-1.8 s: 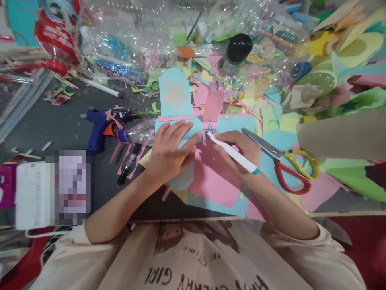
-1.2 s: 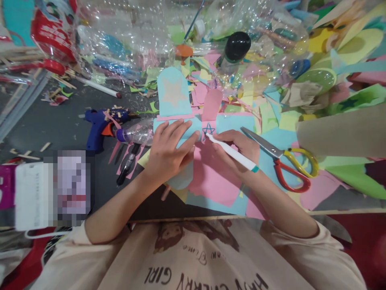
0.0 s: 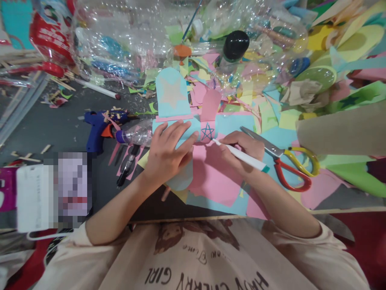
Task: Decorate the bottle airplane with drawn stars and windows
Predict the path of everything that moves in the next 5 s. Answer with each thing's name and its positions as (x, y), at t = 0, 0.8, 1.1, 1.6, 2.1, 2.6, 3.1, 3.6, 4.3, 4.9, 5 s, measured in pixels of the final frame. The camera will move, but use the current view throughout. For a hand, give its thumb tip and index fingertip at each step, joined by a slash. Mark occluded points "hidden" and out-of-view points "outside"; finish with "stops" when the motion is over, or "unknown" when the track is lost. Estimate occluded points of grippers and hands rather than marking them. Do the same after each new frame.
white marker with teal end: (241, 155) (242, 146) (240, 146) (241, 148) (242, 148) (249, 150) (244, 149) (245, 150) (244, 152) (238, 156) (242, 152)
right hand: (219, 145)/(218, 151) (219, 139)/(217, 137) (219, 140)/(217, 138) (218, 141)/(216, 139) (220, 140)/(218, 141) (224, 141)/(223, 142) (222, 140)/(219, 143) (222, 141)/(220, 143) (221, 141)/(219, 145) (217, 145)/(215, 150) (218, 144)/(216, 149)

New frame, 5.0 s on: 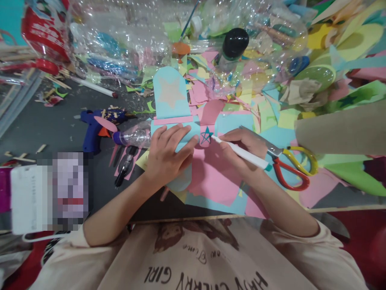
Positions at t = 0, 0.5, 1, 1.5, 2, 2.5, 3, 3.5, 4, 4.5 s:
white marker with teal end: (241, 152) (239, 153) (238, 153) (238, 151) (237, 151) (237, 154) (239, 154) (232, 157) (236, 156) (237, 157)

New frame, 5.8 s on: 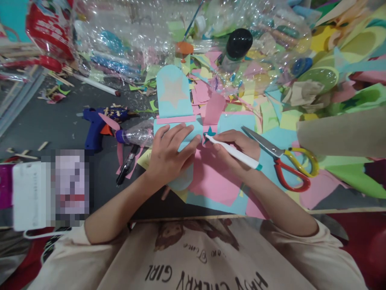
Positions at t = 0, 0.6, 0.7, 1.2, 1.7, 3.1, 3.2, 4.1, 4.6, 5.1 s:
white marker with teal end: (234, 151) (235, 152) (235, 151) (236, 153) (238, 154) (241, 156) stops
right hand: (213, 145)/(211, 142) (215, 145)/(211, 144) (215, 145)/(211, 144) (215, 145)/(212, 145) (216, 145)/(213, 145) (220, 147)/(217, 149) (220, 147)/(217, 149) (220, 145)/(218, 150) stops

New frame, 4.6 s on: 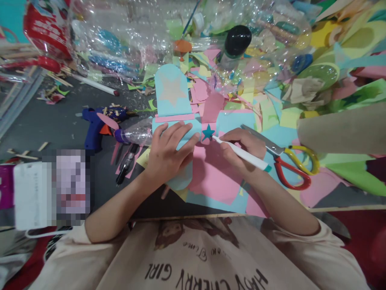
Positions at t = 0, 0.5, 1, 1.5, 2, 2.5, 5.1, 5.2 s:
bottle airplane with blue and pink paper wings: (177, 129) (177, 129) (177, 129) (177, 129) (182, 131) (187, 130) (202, 123) (199, 125)
white marker with teal end: (242, 153) (242, 154) (242, 154) (243, 155) (247, 137) (246, 127) (243, 130) (240, 130)
left hand: (190, 147)/(199, 138) (189, 148)/(200, 138) (189, 147)/(201, 139) (189, 148)/(201, 138) (193, 154)/(204, 146) (197, 161)/(206, 159) unknown
right hand: (220, 143)/(218, 147) (220, 143)/(219, 150) (220, 145)/(219, 150) (222, 145)/(220, 150) (222, 135)/(232, 110) (221, 139)/(224, 110) (218, 135)/(223, 119) (215, 138)/(220, 121)

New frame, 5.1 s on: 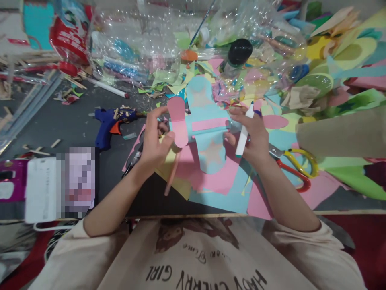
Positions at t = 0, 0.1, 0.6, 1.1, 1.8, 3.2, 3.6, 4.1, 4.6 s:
white marker with teal end: (245, 131) (242, 132) (255, 115) (228, 127) (224, 132) (225, 130) stops
right hand: (221, 136)/(226, 121) (219, 139)/(223, 123) (235, 110)/(217, 101) (198, 126)/(201, 130) (198, 131)/(200, 137) (198, 130)/(201, 135) (199, 131)/(203, 138) (199, 130)/(201, 136) (199, 129)/(202, 135)

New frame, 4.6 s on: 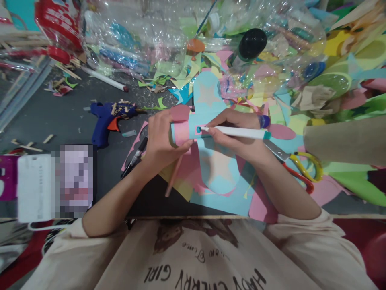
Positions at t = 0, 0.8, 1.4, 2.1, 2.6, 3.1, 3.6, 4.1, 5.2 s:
white marker with teal end: (236, 131) (243, 135) (237, 137) (234, 134) (235, 136) (234, 134) (235, 133) (235, 133) (238, 133)
left hand: (189, 140)/(180, 121) (186, 139)/(177, 115) (187, 143)/(180, 114) stops

